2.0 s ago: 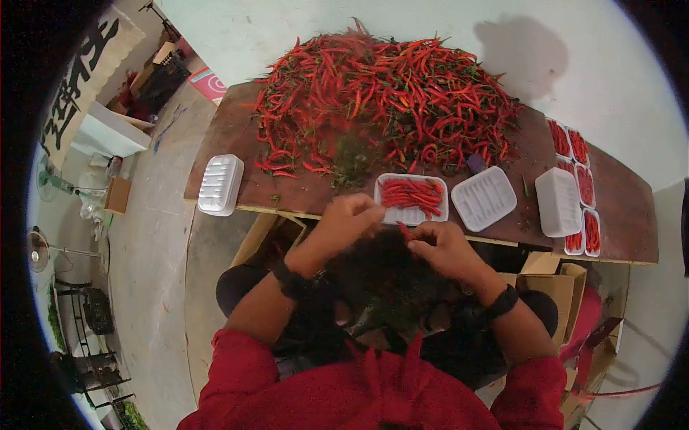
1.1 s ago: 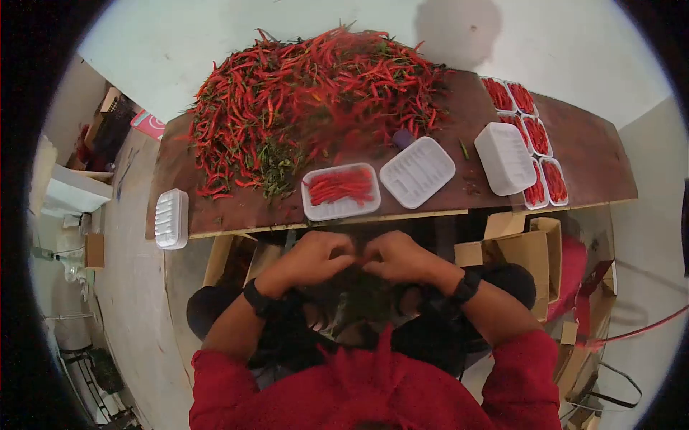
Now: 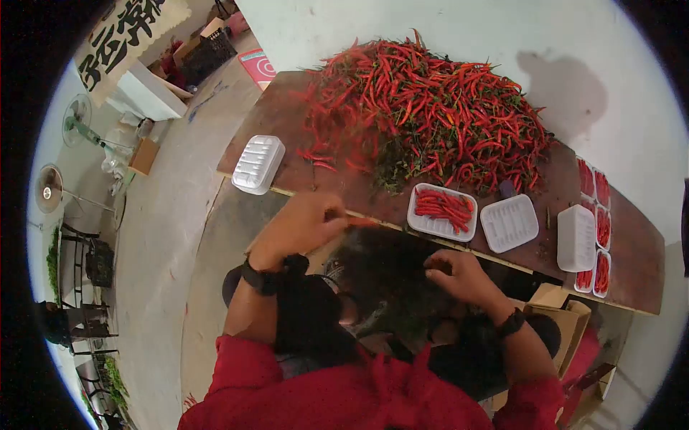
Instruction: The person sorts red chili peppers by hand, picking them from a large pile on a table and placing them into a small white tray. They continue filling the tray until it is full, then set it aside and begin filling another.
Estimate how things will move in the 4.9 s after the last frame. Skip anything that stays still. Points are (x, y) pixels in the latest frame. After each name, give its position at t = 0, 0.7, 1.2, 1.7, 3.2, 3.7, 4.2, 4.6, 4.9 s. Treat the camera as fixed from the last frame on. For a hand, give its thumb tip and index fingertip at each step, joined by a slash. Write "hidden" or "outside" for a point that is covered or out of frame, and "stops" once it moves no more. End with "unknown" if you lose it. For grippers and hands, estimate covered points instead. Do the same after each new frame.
red chili pepper: (363, 223) (308, 217) hidden hidden hidden hidden hidden hidden hidden
red chili pepper: hidden hidden hidden (350, 169) (432, 257) (438, 246) (439, 226) (442, 217) (441, 221)
left hand: (347, 225)/(342, 219) (298, 212)/(294, 207) (348, 167)/(347, 160) (348, 181)/(346, 173) (417, 265)/(410, 261) (424, 267)/(417, 254) (424, 230)/(422, 221) (426, 222)/(426, 215) (423, 223)/(423, 215)
right hand: (432, 274)/(431, 264) (436, 289)/(434, 272) (445, 292)/(445, 275) (433, 283)/(433, 267) (447, 258)/(443, 253) (454, 246)/(449, 244) (464, 235)/(465, 228) (459, 237)/(459, 229) (462, 230)/(463, 223)

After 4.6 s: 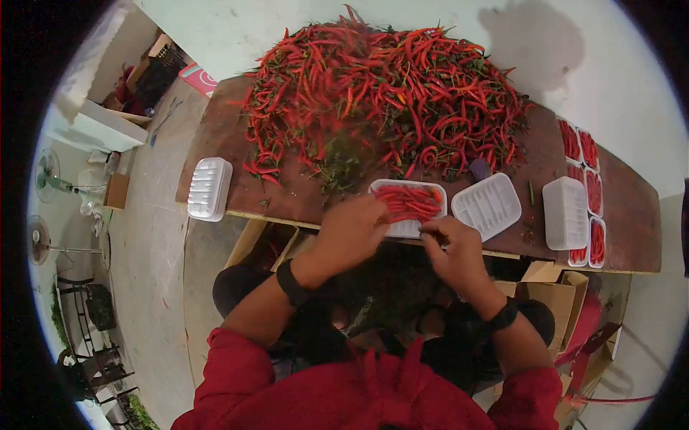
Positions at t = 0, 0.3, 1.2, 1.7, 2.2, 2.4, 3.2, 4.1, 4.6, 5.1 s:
red chili pepper: hidden hidden hidden hidden (265, 156) (279, 166) (454, 217) (468, 281) (595, 295) hidden
left hand: (386, 228)/(384, 219) (384, 227)/(382, 218) (388, 221)/(384, 215) (313, 170)/(309, 161) (271, 169)/(268, 162) (284, 165)/(278, 159) (394, 255)/(394, 243) (443, 293)/(438, 285) (430, 300)/(419, 293) (399, 288)/(397, 278)
right hand: (425, 239)/(425, 229) (429, 229)/(429, 221) (422, 231)/(418, 219) (439, 227)/(437, 213) (460, 218)/(460, 206) (460, 214)/(463, 203) (446, 244)/(444, 236) (463, 291)/(459, 285) (616, 290)/(610, 288) (494, 240)/(486, 240)

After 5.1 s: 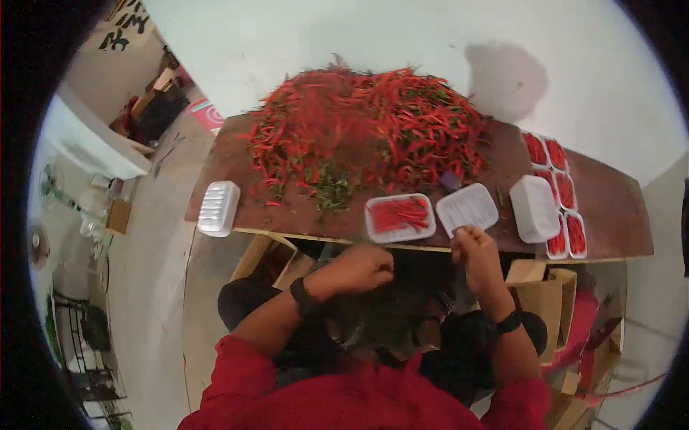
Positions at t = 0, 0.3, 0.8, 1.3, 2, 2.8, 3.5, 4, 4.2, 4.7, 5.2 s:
red chili pepper: hidden hidden (346, 187) (356, 208) (348, 231) (363, 237) (372, 238) (376, 252) (383, 251) (402, 227) (405, 223)
left hand: (386, 282)/(384, 274) (347, 207)/(346, 197) (346, 195)/(342, 189) (350, 227)/(350, 220) (343, 250)/(341, 235) (357, 244)/(357, 243) (365, 255)/(363, 247) (365, 258)/(370, 246) (372, 255)/(373, 248) (385, 236)/(386, 228) (390, 231)/(390, 224)
right hand: (462, 228)/(456, 231) (411, 235)/(411, 238) (392, 228)/(393, 230) (360, 227)/(363, 222) (357, 244)/(357, 235) (375, 255)/(376, 245) (375, 249)/(380, 246) (386, 269)/(387, 260) (394, 259)/(394, 251) (419, 230)/(418, 223) (424, 226)/(421, 219)

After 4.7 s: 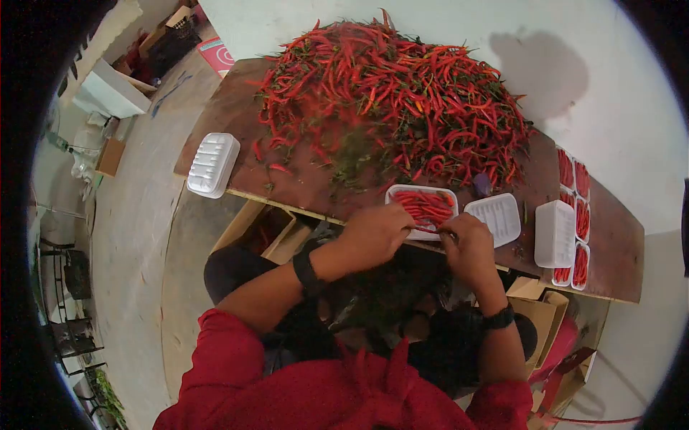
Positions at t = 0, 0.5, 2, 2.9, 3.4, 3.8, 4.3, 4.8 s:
red chili pepper: hidden hidden hidden hidden (319, 171) (364, 227) (391, 244) (396, 256)
left hand: (406, 235)/(409, 226) (411, 229)/(412, 221) (412, 221)/(412, 216) (337, 169)/(328, 159) (308, 176)/(314, 161) (345, 225)/(354, 217) (347, 257)/(351, 250) (383, 264)/(386, 251)
right hand: (444, 236)/(445, 228) (448, 231)/(447, 223) (442, 223)/(446, 214) (443, 224)/(446, 215) (445, 229)/(447, 219) (399, 251)/(397, 233) (413, 250)/(412, 241) (411, 258)/(411, 252)

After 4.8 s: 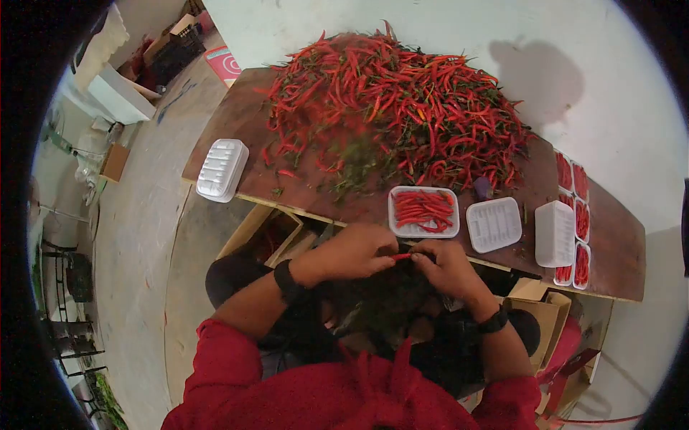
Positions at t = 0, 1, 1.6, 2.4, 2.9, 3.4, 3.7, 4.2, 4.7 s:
red chili pepper: (402, 256) (416, 226) (429, 227) hidden hidden hidden hidden hidden hidden
left hand: (390, 264)/(392, 252) (402, 233)/(403, 221) (415, 223)/(417, 219) (429, 226)/(429, 222) (432, 224)/(432, 217) (417, 222)/(420, 209) (406, 229)/(404, 218) (404, 230)/(402, 218) (410, 225)/(406, 217)
right hand: (416, 258)/(416, 253) (446, 232)/(446, 227) (448, 228)/(447, 222) (452, 227)/(449, 219) (449, 221)/(449, 214) (444, 219)/(445, 212) stops

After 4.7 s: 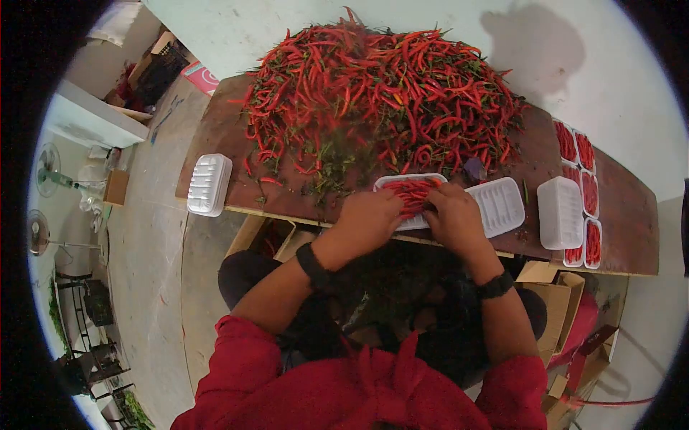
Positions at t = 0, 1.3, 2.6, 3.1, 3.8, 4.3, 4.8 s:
red chili pepper: hidden (260, 148) (387, 226) (400, 237) (412, 220) (410, 217) (414, 214)
left hand: (397, 219)/(391, 211) (281, 165)/(276, 163) (386, 239)/(390, 230) (390, 243)/(389, 227) (397, 227)/(394, 218) (394, 219)/(395, 208) (400, 217)/(398, 212)
right hand: (428, 213)/(429, 200) (416, 214)/(420, 206) (393, 241)/(395, 229) (414, 249)/(415, 238) (430, 229)/(430, 223) (433, 224)/(430, 217) (432, 221)/(431, 212)

